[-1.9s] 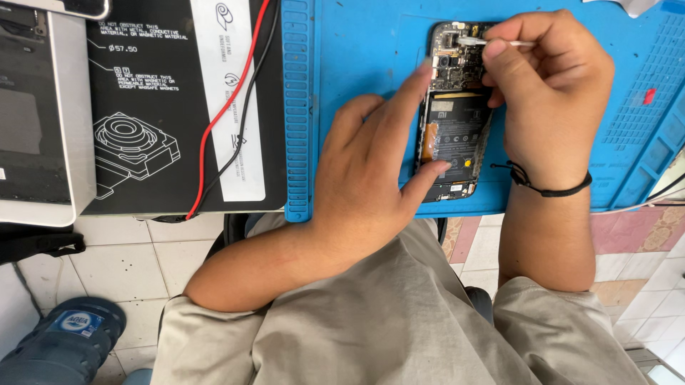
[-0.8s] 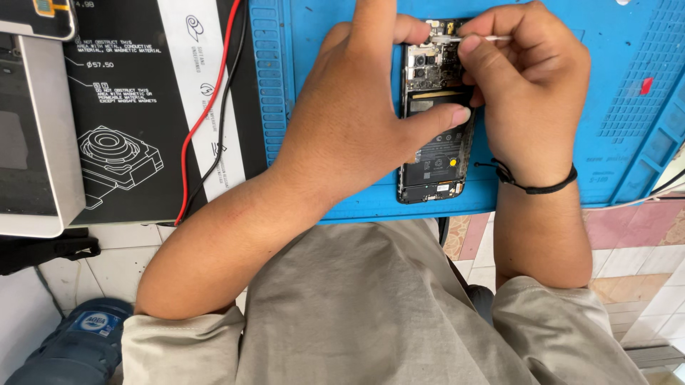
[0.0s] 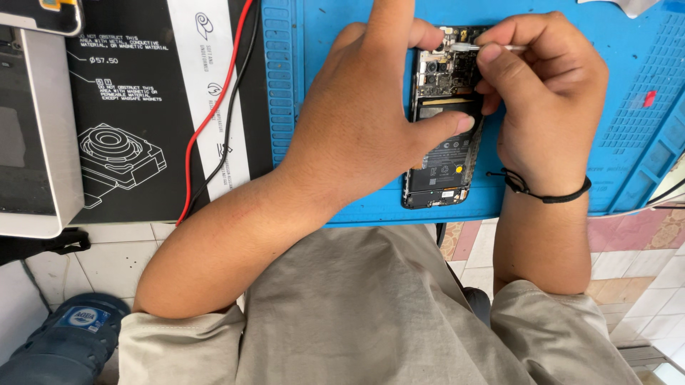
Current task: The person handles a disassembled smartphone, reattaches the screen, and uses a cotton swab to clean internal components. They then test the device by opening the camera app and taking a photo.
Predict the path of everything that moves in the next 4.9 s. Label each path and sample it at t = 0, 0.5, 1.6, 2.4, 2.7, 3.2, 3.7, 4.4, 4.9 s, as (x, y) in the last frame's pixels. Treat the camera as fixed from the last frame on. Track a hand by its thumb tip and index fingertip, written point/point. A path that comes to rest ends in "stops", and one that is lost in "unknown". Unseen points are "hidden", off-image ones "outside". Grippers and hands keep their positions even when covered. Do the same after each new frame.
white cotton swab: (488, 47) (495, 66) (487, 66) (468, 65) (470, 65) (474, 72) (466, 75) (470, 75) (542, 51)
left hand: (462, 126)/(431, 17) (432, 105)/outside (418, 97)/(431, 11) (410, 71)/(425, 18) (410, 70)/(425, 20) (409, 71)/(422, 23) (411, 73)/(425, 24) (410, 71)/(425, 22) (430, 83)/outside
right hand: (490, 47)/(497, 42) (501, 62)/(506, 60) (491, 64)/(496, 61) (470, 64)/(479, 64) (475, 63)/(483, 61) (479, 69)/(484, 67) (468, 73)/(477, 72) (477, 72)/(483, 69) (552, 53)/(554, 60)

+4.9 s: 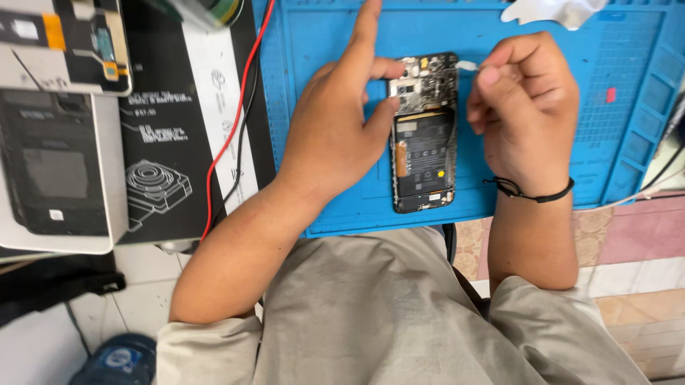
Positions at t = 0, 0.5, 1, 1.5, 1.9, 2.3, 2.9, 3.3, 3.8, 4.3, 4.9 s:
white cotton swab: (479, 67) outside hidden hidden hidden outside outside outside outside outside outside
left hand: (393, 103)/outside (422, 100)/outside (430, 100)/outside (428, 102)/outside (427, 101)/outside (429, 98)/outside (430, 102)/outside (430, 106)/(420, 3) (430, 106)/(419, 2) (430, 104)/(418, 2) (425, 105)/(420, 11)
right hand: (487, 68)/(491, 73) outside outside outside outside outside outside outside outside outside outside

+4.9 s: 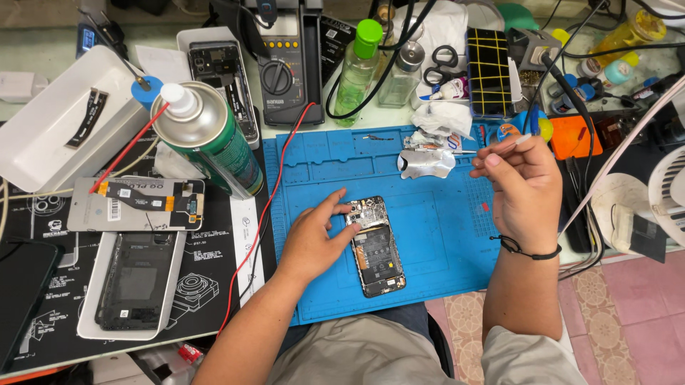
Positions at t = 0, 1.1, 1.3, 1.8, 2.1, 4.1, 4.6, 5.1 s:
white cotton swab: (514, 144) (502, 152) (501, 152) (504, 139) (509, 98) hidden hidden hidden
right hand: (492, 158)/(502, 150) (484, 165)/(491, 158) (484, 163)/(492, 155) (487, 147)/(497, 140) (489, 103)/(500, 95) unknown

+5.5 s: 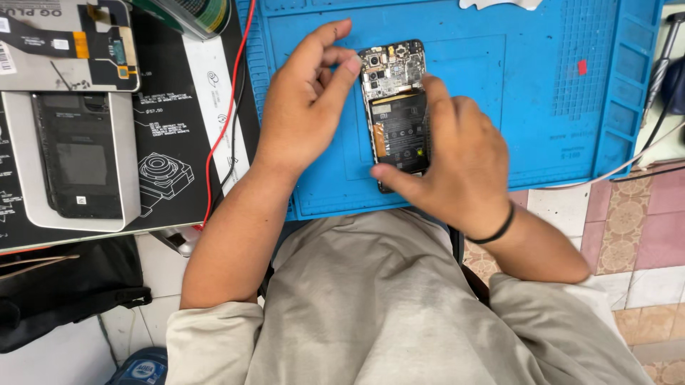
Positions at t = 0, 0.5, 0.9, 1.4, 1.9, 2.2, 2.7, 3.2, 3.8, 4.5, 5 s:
black smartphone with exposed internals: (398, 115) (395, 117) (409, 126) (396, 124) (405, 127) (408, 126) (580, 73) (560, 80) (522, 104) (513, 95) (506, 95)
left hand: (356, 68)/(348, 26) (344, 46)/(352, 33) (350, 65)/(349, 75) (350, 70)/(342, 89) (358, 69)/(344, 96) (354, 71)/(343, 94) (344, 50)/(359, 36) (405, 98)/(368, 24) (473, 91)/(399, 6) outside/(511, 346) outside
right hand: (378, 174)/(427, 80) (395, 166)/(409, 77) (421, 172)/(391, 118) (365, 185)/(362, 135) (380, 173)/(390, 107) (406, 172)/(395, 97) (648, 113)/(542, 73) (632, 105)/(513, 97) (584, 123)/(492, 104) (580, 104)/(475, 113) (577, 103)/(470, 108)

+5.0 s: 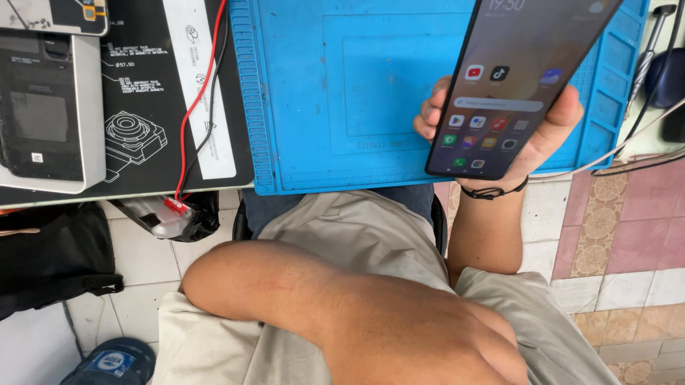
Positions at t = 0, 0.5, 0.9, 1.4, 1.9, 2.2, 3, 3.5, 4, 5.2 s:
black smartphone with exposed internals: (507, 77) (484, 54) (477, 0) outside outside outside outside outside stops
left hand: outside (414, 27)/(442, 15) outside outside outside outside outside outside outside outside
right hand: (579, 92)/(468, 89) (566, 34)/(480, 28) outside (479, 8)/outside (464, 23)/outside (458, 26)/outside (450, 30)/outside (446, 30)/outside (448, 32)/outside (452, 31)/outside

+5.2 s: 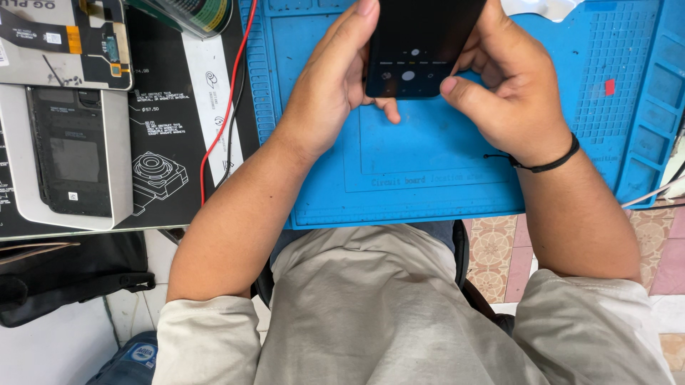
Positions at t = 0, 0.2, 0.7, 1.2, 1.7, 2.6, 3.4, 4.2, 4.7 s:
black smartphone with exposed internals: (423, 24) (423, 24) (422, 25) (422, 26) (420, 27) (425, 34) (424, 35) (437, 40) (436, 38)
left hand: (361, 2)/outside (363, 2)/outside (361, 5)/outside (361, 5)/outside (360, 10)/(411, 0) (363, 11)/(416, 4) (363, 11)/(413, 2) (372, 16)/(436, 25) (372, 15)/(440, 22)
right hand: (445, 84)/(453, 2) (442, 84)/(453, 2) (443, 82)/(453, 2) (441, 83)/(449, 7) (441, 81)/(447, 9) (446, 86)/(444, 6) (445, 87)/(443, 10) (452, 105)/outside (453, 103)/outside

